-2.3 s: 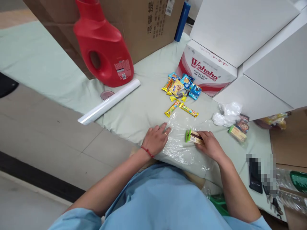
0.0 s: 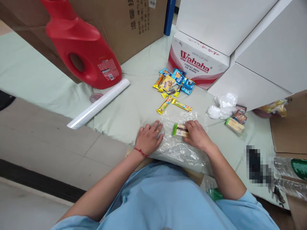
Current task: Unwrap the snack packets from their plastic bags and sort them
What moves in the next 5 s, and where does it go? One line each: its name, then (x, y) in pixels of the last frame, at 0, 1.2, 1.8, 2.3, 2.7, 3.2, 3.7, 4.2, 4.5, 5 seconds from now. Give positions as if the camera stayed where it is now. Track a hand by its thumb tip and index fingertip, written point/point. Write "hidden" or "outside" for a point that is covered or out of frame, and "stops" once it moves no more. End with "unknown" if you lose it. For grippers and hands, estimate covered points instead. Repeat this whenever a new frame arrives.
clear plastic wrap sheet: (182, 139) (184, 139) (188, 126) (192, 122) (183, 122) (180, 129) (178, 133) (181, 135) (183, 133) (189, 132)
left hand: (163, 135)/(164, 124) (159, 144)/(162, 144) (162, 119)/(162, 120) (163, 126)/(169, 123) (173, 133)/(179, 125) (177, 133)/(182, 128) (152, 115)/(157, 117) (167, 135)/(166, 131) (170, 133)/(173, 129) (177, 145)/(182, 135)
right hand: (185, 136)/(183, 128) (203, 159)/(200, 154) (204, 135)/(202, 136) (202, 122)/(201, 120) (181, 118)/(181, 116) (187, 130)/(180, 128) (186, 138)/(177, 135) (185, 141)/(177, 138) (181, 141)/(174, 137) (202, 134)/(205, 128)

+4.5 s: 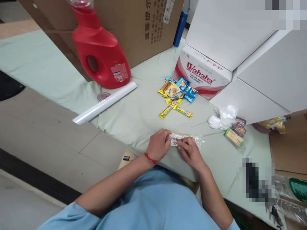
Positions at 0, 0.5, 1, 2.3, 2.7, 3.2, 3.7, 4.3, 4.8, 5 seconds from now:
green and cream cracker packet: (178, 141) (182, 138) (178, 136) (231, 141) stops
clear plastic wrap sheet: (183, 140) (188, 139) (179, 136) (231, 141) stops
clear plastic wrap sheet: (214, 122) (214, 122) (214, 122) (214, 122) (214, 122) (215, 120) (210, 126) (192, 124) (193, 126) (194, 129)
left hand: (170, 138)/(173, 134) (176, 151)/(181, 142) (176, 151)/(181, 144) (152, 141)/(155, 139) (153, 139)/(156, 138) (152, 141)/(155, 139) (188, 140)/(190, 130) (189, 124)/(190, 122) (187, 130)/(190, 131) (191, 131)/(191, 130)
right hand: (179, 147)/(174, 143) (200, 142)/(205, 137) (186, 134)/(186, 137) (236, 146)/(236, 149) (237, 148)/(236, 147) (214, 123)/(213, 122) (215, 130)/(215, 132) (226, 132)/(225, 133) (198, 125)/(197, 127) (198, 127)/(198, 128)

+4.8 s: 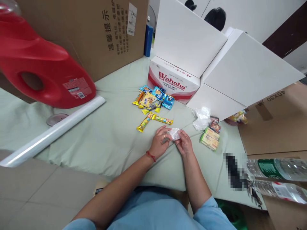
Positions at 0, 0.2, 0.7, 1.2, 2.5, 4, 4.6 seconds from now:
clear plastic wrap sheet: (174, 134) (175, 136) (171, 135) (172, 135) (173, 142) (165, 138) (170, 139)
left hand: (169, 139)/(171, 139) (173, 139)/(172, 138) (171, 135)/(170, 135) (166, 132)/(162, 133) (170, 136)/(168, 133) (158, 126)/(160, 129) (160, 127)/(167, 132)
right hand: (178, 132)/(178, 134) (178, 133)/(179, 134) (175, 136)/(175, 134) (182, 134)/(182, 134) (185, 134)/(184, 134) (173, 138)/(172, 138) (182, 132)/(180, 134)

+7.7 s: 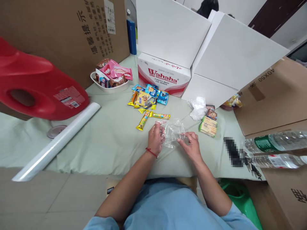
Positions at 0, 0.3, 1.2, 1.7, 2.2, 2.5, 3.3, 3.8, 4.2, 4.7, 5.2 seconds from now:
clear plastic wrap sheet: (172, 133) (166, 141) (169, 146) (172, 144) (172, 145) (171, 151) (162, 167) (155, 176) (153, 165) (156, 167) (154, 168)
left hand: (159, 120)/(164, 124) (153, 134)/(152, 137) (157, 144)/(153, 147) (155, 135)/(150, 141) (162, 152)/(157, 146) (154, 146)/(156, 149) (146, 159)/(152, 166) (140, 174)/(151, 173) (132, 166)/(129, 165) (139, 170)/(137, 167) (142, 171)/(139, 166)
right hand: (180, 139)/(181, 136) (182, 130)/(183, 132) (185, 135)/(187, 134) (190, 138)/(190, 139) (188, 137)/(189, 139) (186, 141)/(187, 144) (163, 147)/(163, 147) (161, 156)/(146, 149) (166, 130)/(166, 131) (155, 147)/(150, 145) (158, 144)/(142, 140)

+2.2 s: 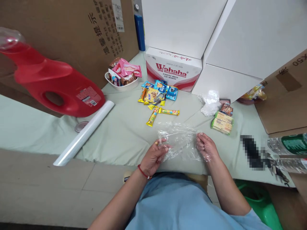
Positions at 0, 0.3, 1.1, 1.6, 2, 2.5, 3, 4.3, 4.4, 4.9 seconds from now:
clear plastic wrap sheet: (180, 141) (179, 147) (170, 164) (163, 172) (161, 161) (164, 163) (162, 163) (171, 147) stops
left hand: (170, 148)/(166, 142) (162, 143)/(164, 145) (154, 155)/(160, 161) (148, 169)/(159, 169) (141, 160)/(139, 159) (147, 165)/(145, 162) (149, 166)/(147, 161) (155, 151)/(153, 148) (151, 146)/(150, 145) (153, 132)/(152, 136)
right hand: (197, 134)/(199, 136) (196, 138)/(197, 141) (171, 143)/(171, 143) (168, 152)/(154, 145) (174, 127)/(174, 128) (162, 143)/(158, 141) (166, 141)/(150, 136) (180, 122)/(182, 122) (182, 121)/(184, 120) (190, 125)/(192, 125)

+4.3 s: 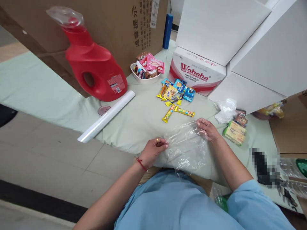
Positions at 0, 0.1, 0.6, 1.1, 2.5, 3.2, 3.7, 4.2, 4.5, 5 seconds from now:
clear plastic wrap sheet: (185, 146) (185, 145) (187, 144) (187, 141) (194, 135) (192, 138) (190, 136) (186, 140) (189, 143) (192, 144)
left hand: (171, 146)/(167, 143) (168, 140)/(165, 140) (172, 127)/(168, 131) (173, 123)/(166, 119) (184, 127)/(186, 126) (176, 133)/(170, 129) (175, 127)/(170, 129) (161, 132)/(159, 132) (165, 139)/(174, 137) (181, 143)/(180, 139)
right hand: (198, 124)/(198, 123) (199, 123)/(199, 123) (207, 128)/(207, 129) (209, 128)/(208, 129) (210, 129)/(207, 129) (211, 129)/(208, 131) (210, 129)/(206, 131) (205, 128)/(203, 130) stops

